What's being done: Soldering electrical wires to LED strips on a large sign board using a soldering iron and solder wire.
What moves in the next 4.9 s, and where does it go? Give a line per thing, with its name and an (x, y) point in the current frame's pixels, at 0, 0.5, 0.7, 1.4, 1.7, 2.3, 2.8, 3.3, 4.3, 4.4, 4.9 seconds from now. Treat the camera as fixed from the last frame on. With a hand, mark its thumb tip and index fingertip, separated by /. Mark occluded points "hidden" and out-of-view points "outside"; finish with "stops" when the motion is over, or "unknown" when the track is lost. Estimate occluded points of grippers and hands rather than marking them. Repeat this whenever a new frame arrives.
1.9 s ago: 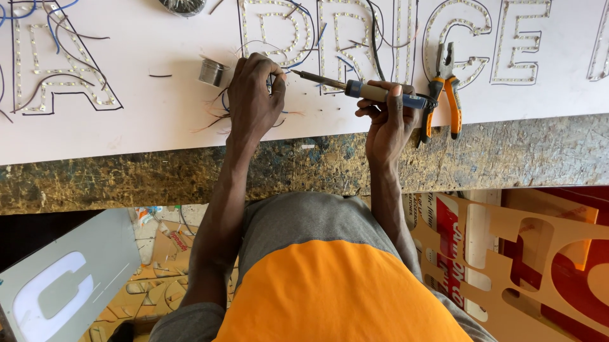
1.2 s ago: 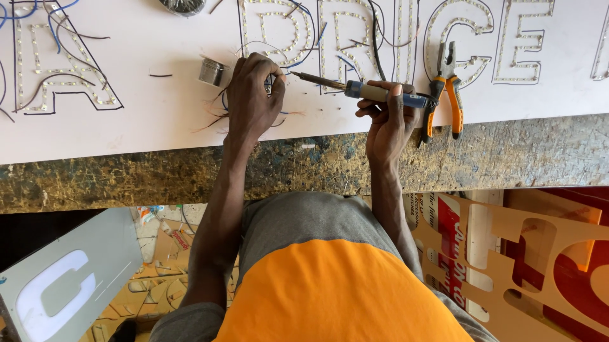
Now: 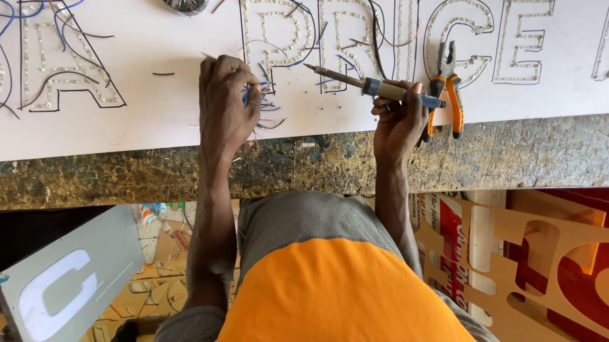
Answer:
soldering iron with blue and grey handle: (375, 87) (414, 75) (421, 77) (416, 76) (402, 76) (363, 88) (358, 88) stops
left hand: (255, 88)/(251, 90) (340, 68)/(340, 64) (368, 44)/(381, 28) (305, 48)/(307, 45) (281, 61)/(268, 44) (274, 79)/(276, 78) (279, 75)/(278, 77) stops
right hand: (417, 90)/(398, 83) (448, 91)/(438, 84) (453, 95)/(441, 81) (449, 94)/(439, 84) (440, 89)/(429, 82) (405, 92)/(387, 87) (400, 89)/(379, 86) (398, 88)/(378, 85) stops

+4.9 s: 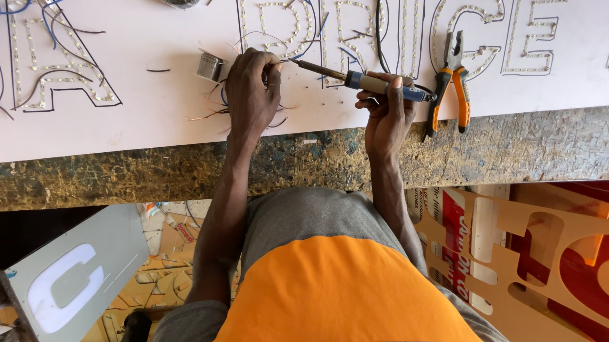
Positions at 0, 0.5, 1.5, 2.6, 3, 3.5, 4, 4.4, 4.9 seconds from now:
soldering iron with blue and grey handle: (358, 81) (359, 81) (367, 86) (372, 86) (372, 91) (369, 92) (368, 90) (375, 88) (389, 82)
bundle of blue and black wires: (224, 97) (224, 97) (224, 97) (254, 108) (243, 97) (202, 89) (151, 84) (164, 88) (164, 88)
left hand: (277, 66)/(276, 69) (277, 66)/(276, 67) (264, 80)/(265, 82) (259, 104)/(259, 103) (251, 89)/(250, 88) (205, 82)/(198, 78) (141, 80)/(137, 76) (177, 85)/(151, 68) (261, 33)/(258, 33)
right hand: (398, 82)/(379, 79) (400, 84)/(381, 79) (408, 88)/(391, 85) (415, 88)/(400, 85) (417, 92)/(401, 90) (412, 93)/(391, 88) (411, 90)/(394, 89) (415, 89)/(400, 87) (428, 88)/(415, 88)

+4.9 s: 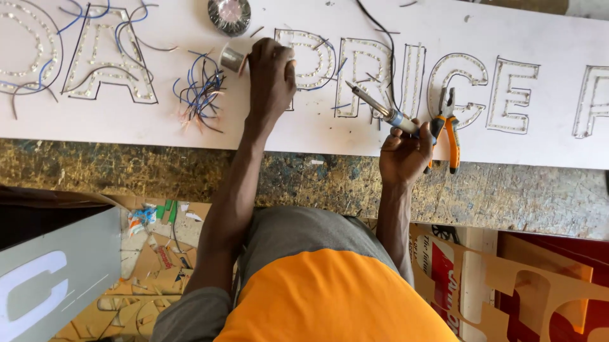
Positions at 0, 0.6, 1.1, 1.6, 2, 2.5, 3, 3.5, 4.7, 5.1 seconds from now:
soldering iron with blue and grey handle: (393, 117) (428, 112) (449, 115) (448, 121) (445, 128) (461, 133) (447, 126) (456, 132) (439, 22) (384, 26)
left hand: (291, 63)/(289, 62) (357, 89)/(342, 46) (378, 148)/(376, 111) (378, 157)/(371, 116) (382, 159)/(371, 118) (396, 159)/(398, 126) (390, 172)/(394, 155) (334, 138)/(334, 129) (284, 63)/(283, 61) (291, 69)/(272, 58)
right hand: (426, 125)/(415, 124) (456, 123)/(446, 118) (478, 126)/(467, 118) (476, 139)/(465, 130) (475, 143)/(462, 134) (494, 150)/(480, 143) (481, 136)/(467, 130) (491, 136)/(474, 131) (476, 47)/(468, 29) (381, 61)/(380, 49)

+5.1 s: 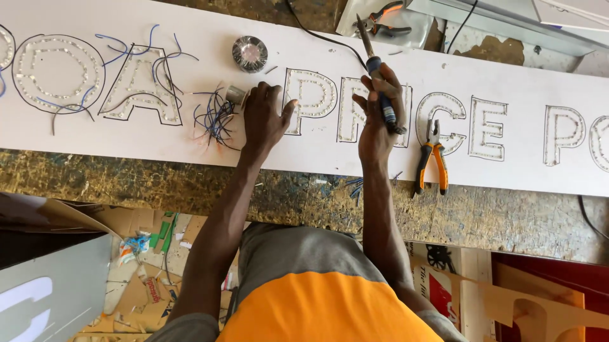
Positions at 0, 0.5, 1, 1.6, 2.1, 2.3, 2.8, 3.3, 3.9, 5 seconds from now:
soldering iron with blue and grey handle: (375, 66) (351, 66) (319, 67) (316, 70) (357, 59) (406, 55) (399, 114) (394, 119) (390, 129) (390, 121)
short thin piece of solder wire: hidden hidden hidden hidden (276, 102) (273, 96) (287, 99) hidden hidden (292, 140)
left hand: (296, 101)/(280, 92) (285, 109)/(284, 102) (278, 97)/(282, 97) (290, 107)/(292, 102) (273, 104)/(273, 110) (266, 104)/(269, 103) (281, 103)/(280, 110) (272, 108)/(279, 105) (299, 133)/(297, 133) (282, 142)/(294, 133)
right hand: (374, 92)/(372, 84) (317, 94)/(312, 85) (302, 100)/(290, 93) (292, 106)/(291, 107) (329, 90)/(328, 95) (380, 83)/(376, 84) (425, 125)/(417, 117) (417, 128)/(409, 124) (415, 131)/(406, 128) (416, 126)/(404, 123)

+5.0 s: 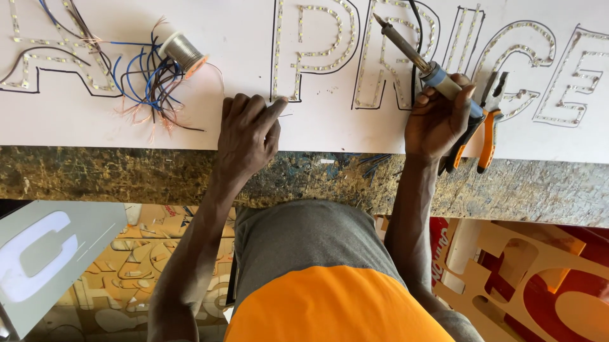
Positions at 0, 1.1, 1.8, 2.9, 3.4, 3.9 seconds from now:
soldering iron with blue and grey handle: (435, 76) (415, 71) (352, 52) (349, 56) (353, 54) (353, 52)
short thin piece of solder wire: (286, 115) (261, 99) (265, 93) (270, 93) stops
left hand: (272, 117)/(289, 105) (251, 109)/(255, 98) (260, 102)/(255, 108) (263, 102)/(260, 108) stops
right hand: (473, 92)/(455, 80) (434, 89)/(443, 77) (391, 37)/(377, 34) (386, 37)/(374, 41) (389, 37)/(386, 24) (390, 36)/(392, 19)

